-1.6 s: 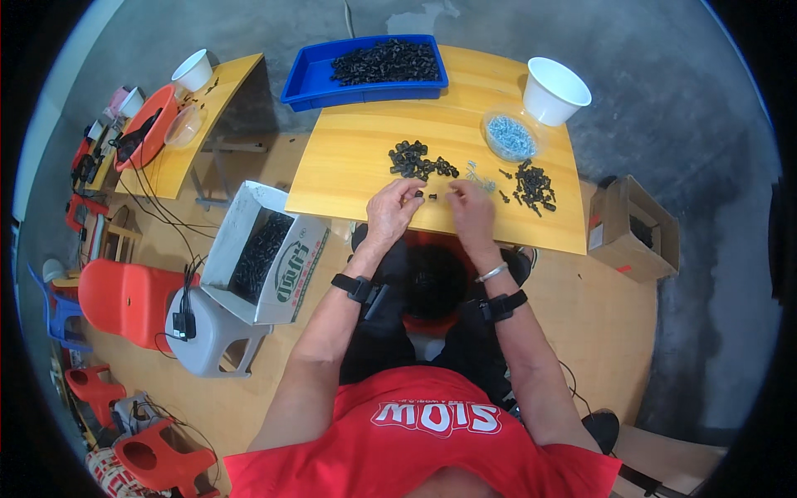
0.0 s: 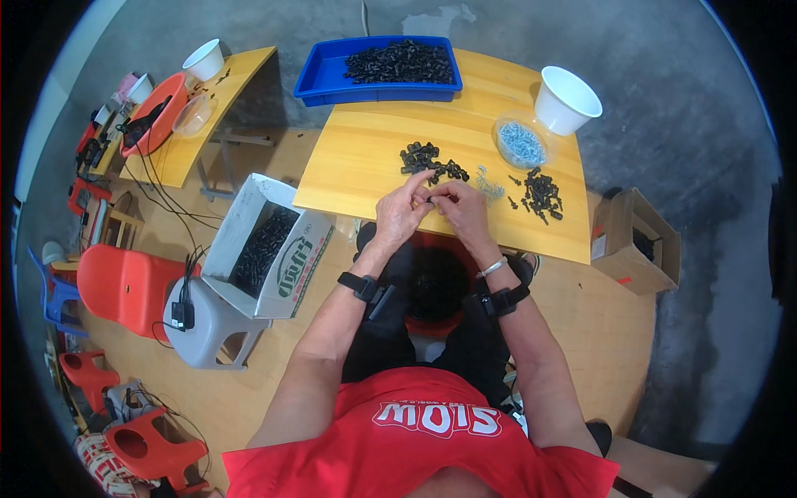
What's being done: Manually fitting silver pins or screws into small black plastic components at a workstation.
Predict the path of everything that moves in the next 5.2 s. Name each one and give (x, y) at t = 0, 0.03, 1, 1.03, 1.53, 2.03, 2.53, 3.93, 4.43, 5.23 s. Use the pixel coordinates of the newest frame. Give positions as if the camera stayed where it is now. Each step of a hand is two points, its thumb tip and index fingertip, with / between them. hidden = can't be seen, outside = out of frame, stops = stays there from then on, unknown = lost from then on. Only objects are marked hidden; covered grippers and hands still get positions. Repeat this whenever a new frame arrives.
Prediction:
small black plastic component: hidden hidden hidden hidden hidden hidden hidden hidden (416, 184) (435, 198)
left hand: (428, 205)/(429, 173) (429, 205)/(430, 174) (431, 207)/(433, 174) (430, 206)/(432, 174) (431, 206)/(432, 174) (432, 206)/(431, 174) (431, 205)/(430, 175) (415, 186)/(415, 170) (418, 189)/(418, 182) (432, 203)/(434, 195)
right hand: (436, 198)/(434, 194) (437, 198)/(435, 194) (445, 200)/(446, 194) (444, 200)/(445, 195) (443, 196)/(443, 194) (436, 194)/(437, 194) (433, 196)/(434, 195) (459, 201)/(460, 204) (474, 199)/(475, 199) (464, 197)/(466, 194)

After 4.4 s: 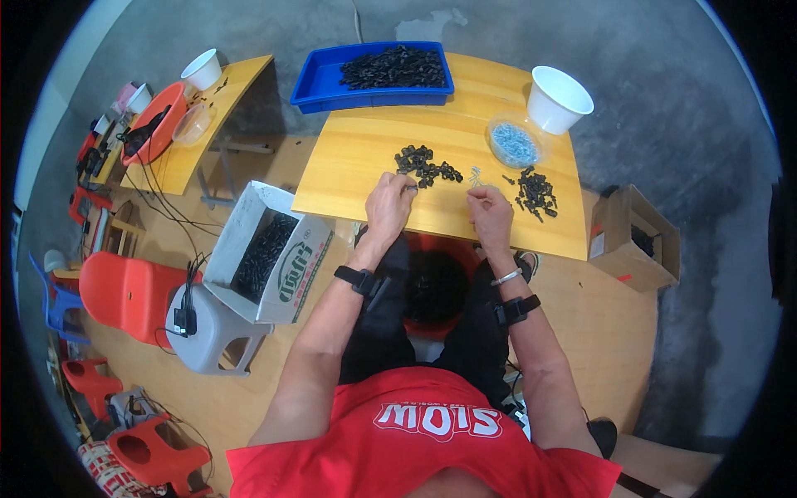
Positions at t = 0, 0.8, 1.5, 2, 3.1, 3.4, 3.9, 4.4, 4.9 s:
small black plastic component: (410, 187) (429, 200) (426, 199) (421, 206) (407, 203) (415, 202) (429, 205) stops
black plastic cap: hidden hidden hidden hidden (421, 182) (438, 202) (447, 207) stops
left hand: (411, 191)/(411, 185) (426, 205)/(427, 197) (425, 202)/(424, 197) (424, 211)/(420, 203) (411, 210)/(408, 196) (416, 209)/(415, 195) (431, 211)/(428, 199) stops
right hand: (467, 200)/(468, 199) (457, 197)/(458, 195) (430, 197)/(434, 199) (429, 205)/(430, 201) (427, 184)/(426, 178) (439, 206)/(438, 201) (447, 208)/(449, 204) stops

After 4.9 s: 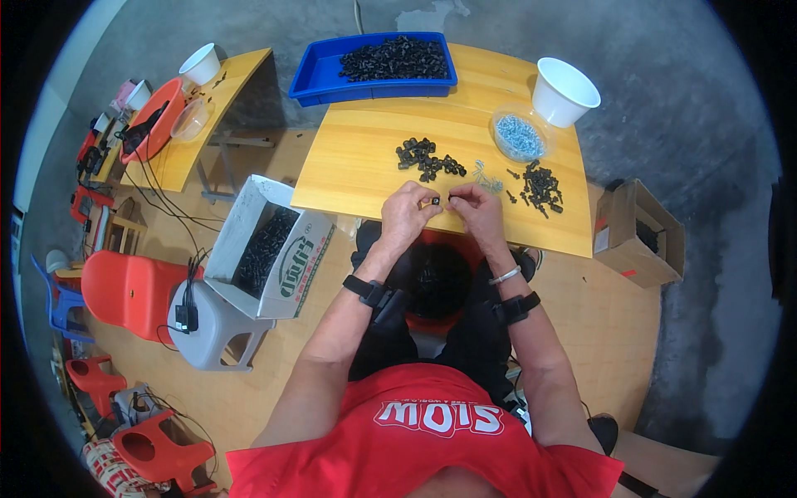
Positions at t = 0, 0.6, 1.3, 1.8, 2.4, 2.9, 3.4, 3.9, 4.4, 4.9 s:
right hand: (454, 199)/(452, 195) (448, 199)/(446, 194) (449, 196)/(447, 195) (445, 198)/(445, 197) (444, 195)/(446, 198) (443, 195)/(447, 196) (440, 196)/(449, 196) (440, 199)/(448, 199) (450, 197)/(458, 198) (479, 192)/(485, 197)

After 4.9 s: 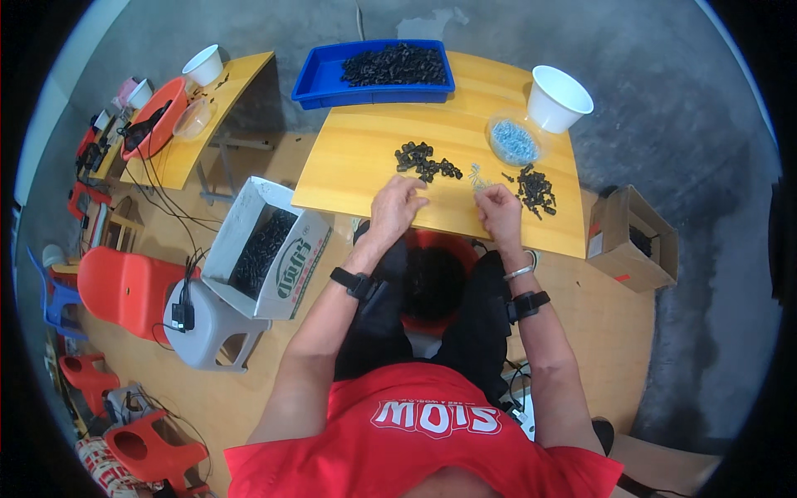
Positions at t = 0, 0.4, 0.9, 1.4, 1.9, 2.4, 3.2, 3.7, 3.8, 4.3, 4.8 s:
small black plastic component: hidden hidden (416, 193) (417, 192) (437, 203) (431, 200) (444, 205) (446, 205) (445, 205) (448, 208) (432, 216)
black plastic cap: hidden hidden (433, 169) (439, 189) hidden hidden hidden hidden hidden hidden hidden
left hand: (429, 209)/(425, 194) (419, 191)/(417, 183) (421, 198)/(418, 190) (422, 196)/(421, 187) (434, 210)/(440, 196) (433, 206)/(433, 197) (447, 210)/(443, 200) (448, 212)/(442, 202) (448, 212)/(441, 203) (448, 214)/(445, 204) (434, 224)/(434, 215)
right hand: (473, 195)/(479, 200) (475, 197)/(478, 199) (439, 173)/(439, 168) (443, 189)/(447, 186) (444, 205)/(443, 208) (487, 200)/(489, 197) (460, 202)/(459, 204) (450, 198)/(451, 202) (447, 199)/(449, 203) (456, 189)/(458, 188) (435, 197)/(435, 193)

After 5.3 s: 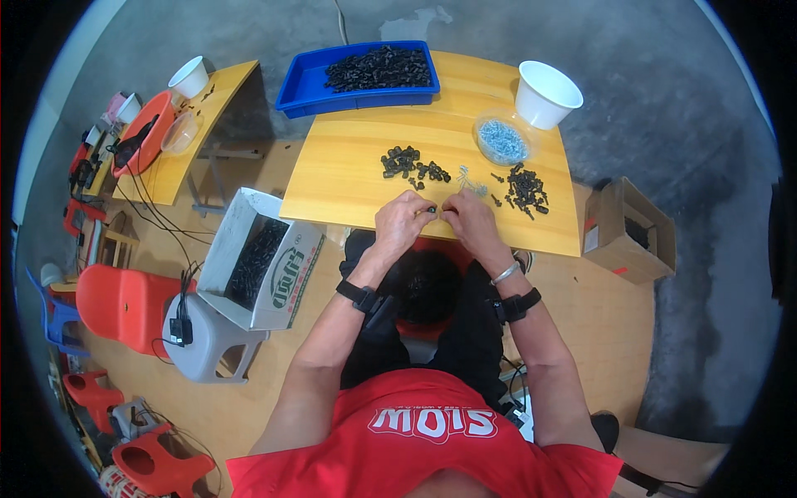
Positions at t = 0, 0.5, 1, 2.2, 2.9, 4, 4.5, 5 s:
small black plastic component: (431, 209) (438, 210) (436, 210) (435, 212) (439, 211) (440, 213) (429, 236) hidden
left hand: (433, 215)/(430, 207) (438, 218)/(431, 209) (437, 219)/(429, 210) (436, 216)/(426, 213) (440, 217)/(432, 210) (441, 217)/(436, 211) (429, 245)/(437, 232) (416, 196)/(416, 187)

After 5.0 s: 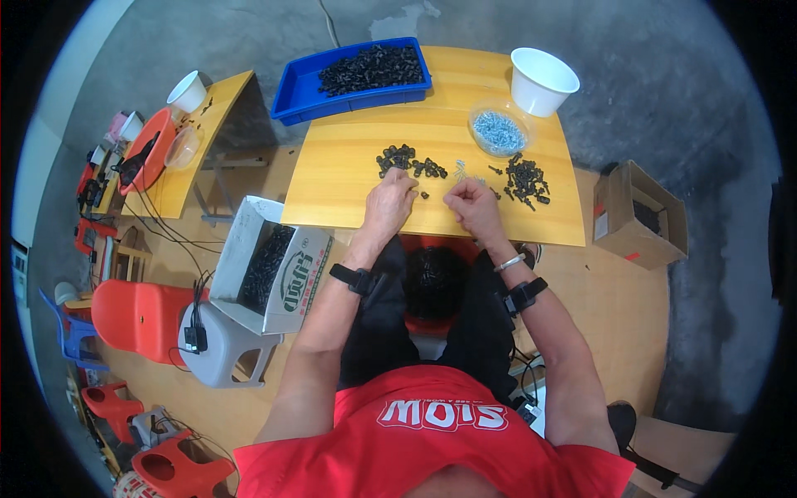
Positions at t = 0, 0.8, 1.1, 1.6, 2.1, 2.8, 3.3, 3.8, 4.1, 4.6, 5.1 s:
small black plastic component: hidden hidden hidden hidden hidden (391, 181) (406, 202) (427, 206) (427, 204) (436, 204) (434, 204)
black plastic cap: (425, 195) hidden hidden (438, 206) (439, 202) (437, 198) (424, 189) stops
left hand: (415, 194)/(415, 184) (440, 176)/(449, 169) (480, 168)/(487, 161) (409, 181)/(410, 172) (418, 193)/(417, 188) (386, 187)/(385, 177) (405, 205)/(403, 197) (428, 212)/(430, 200) (430, 213)/(429, 199) (435, 212)/(437, 200) (436, 212)/(436, 200)
right hand: (446, 198)/(450, 200) (431, 211)/(437, 208) (432, 212)/(438, 211) (438, 208)/(439, 204) (441, 206)/(439, 199) (438, 202)/(436, 197) (437, 188)/(439, 181) (473, 189)/(473, 184) (471, 190)/(471, 186) (473, 190)/(472, 189) (476, 187)/(478, 185)

